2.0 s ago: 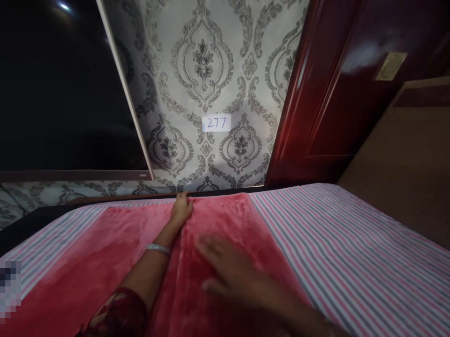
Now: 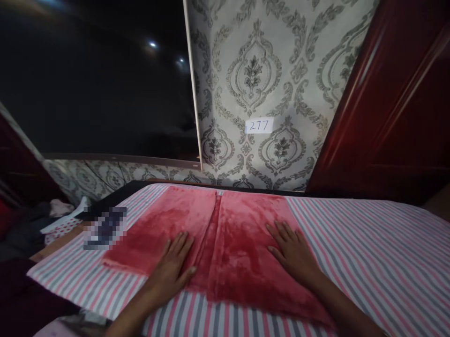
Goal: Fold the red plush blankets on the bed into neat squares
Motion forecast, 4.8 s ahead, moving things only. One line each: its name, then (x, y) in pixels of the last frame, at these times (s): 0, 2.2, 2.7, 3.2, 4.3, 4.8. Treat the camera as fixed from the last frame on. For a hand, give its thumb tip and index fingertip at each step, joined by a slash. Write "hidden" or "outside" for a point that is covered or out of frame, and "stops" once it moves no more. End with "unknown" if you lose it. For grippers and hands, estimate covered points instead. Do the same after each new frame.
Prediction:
red plush blanket: (211, 243) (207, 240) (256, 246) (250, 239) (256, 242) (256, 196)
right hand: (270, 245)/(266, 227) (194, 211)/(198, 200) (312, 211)/(283, 214) (286, 215)/(283, 197) (299, 244)/(296, 224) (314, 182)/(315, 161)

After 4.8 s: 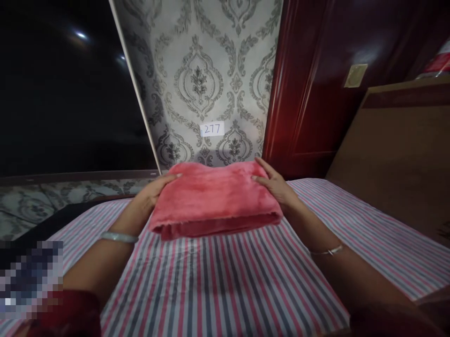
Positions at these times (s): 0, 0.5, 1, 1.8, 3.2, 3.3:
red plush blanket: (214, 197) (199, 248) (203, 246) (213, 243) (201, 231) (202, 230)
right hand: (252, 176)/(253, 159) (245, 255)/(236, 237) (251, 237)/(251, 235) (264, 234)/(261, 228) (252, 238)/(248, 233) (256, 242)/(253, 234)

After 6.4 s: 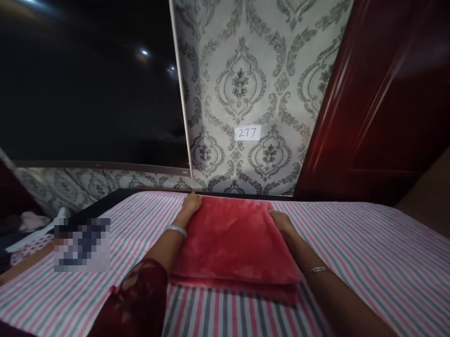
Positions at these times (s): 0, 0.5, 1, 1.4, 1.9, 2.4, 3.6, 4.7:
red plush blanket: (232, 243) (232, 239) (229, 238) (229, 236) (229, 237) (227, 238) (236, 247) (225, 237)
left hand: (202, 197)/(197, 196) (197, 199)/(194, 204) (196, 208)/(195, 212) (187, 246)/(184, 246) (181, 260)/(178, 249) (177, 265)/(173, 256) (173, 269)/(164, 274) (175, 268)/(176, 254)
right hand: (267, 210)/(266, 216) (274, 213)/(273, 222) (279, 227)/(282, 237) (294, 274)/(286, 269) (296, 279)/(300, 285) (301, 290)/(297, 277) (294, 295)/(301, 301) (292, 290)/(300, 295)

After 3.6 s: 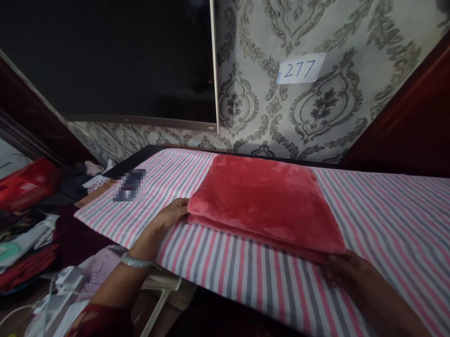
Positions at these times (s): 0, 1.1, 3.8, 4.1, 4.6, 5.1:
red plush blanket: (264, 203) (252, 193) (256, 195) (257, 192) (255, 195) (253, 194)
left hand: (200, 213)/(193, 216) (203, 213)/(202, 202) unknown
right hand: (323, 252)/(327, 257) (322, 247)/(329, 253) (343, 231)/(337, 246) (352, 224)/(347, 234) (339, 239)/(336, 247) (342, 244)/(337, 248)

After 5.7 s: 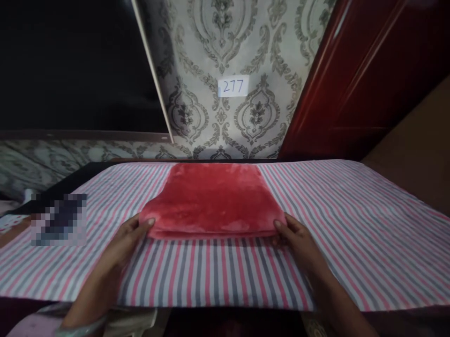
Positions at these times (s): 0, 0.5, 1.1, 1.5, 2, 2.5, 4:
red plush blanket: (214, 199) (217, 201) (214, 197) (214, 197) (222, 119) (219, 210) (224, 214)
right hand: (273, 221)/(272, 224) (274, 230)/(277, 219) (278, 221)/(262, 206) (304, 159)/(299, 145) (327, 126)/(327, 105) (289, 242)/(276, 237) (279, 252)/(273, 240)

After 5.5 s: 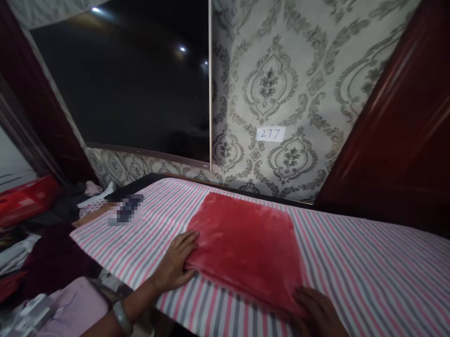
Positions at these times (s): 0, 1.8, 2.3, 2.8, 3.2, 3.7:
red plush blanket: (246, 248) (237, 237) (235, 239) (239, 241) (237, 241) (236, 244)
left hand: (196, 267)/(200, 247) (214, 193)/(211, 189) (215, 197)/(211, 193) unknown

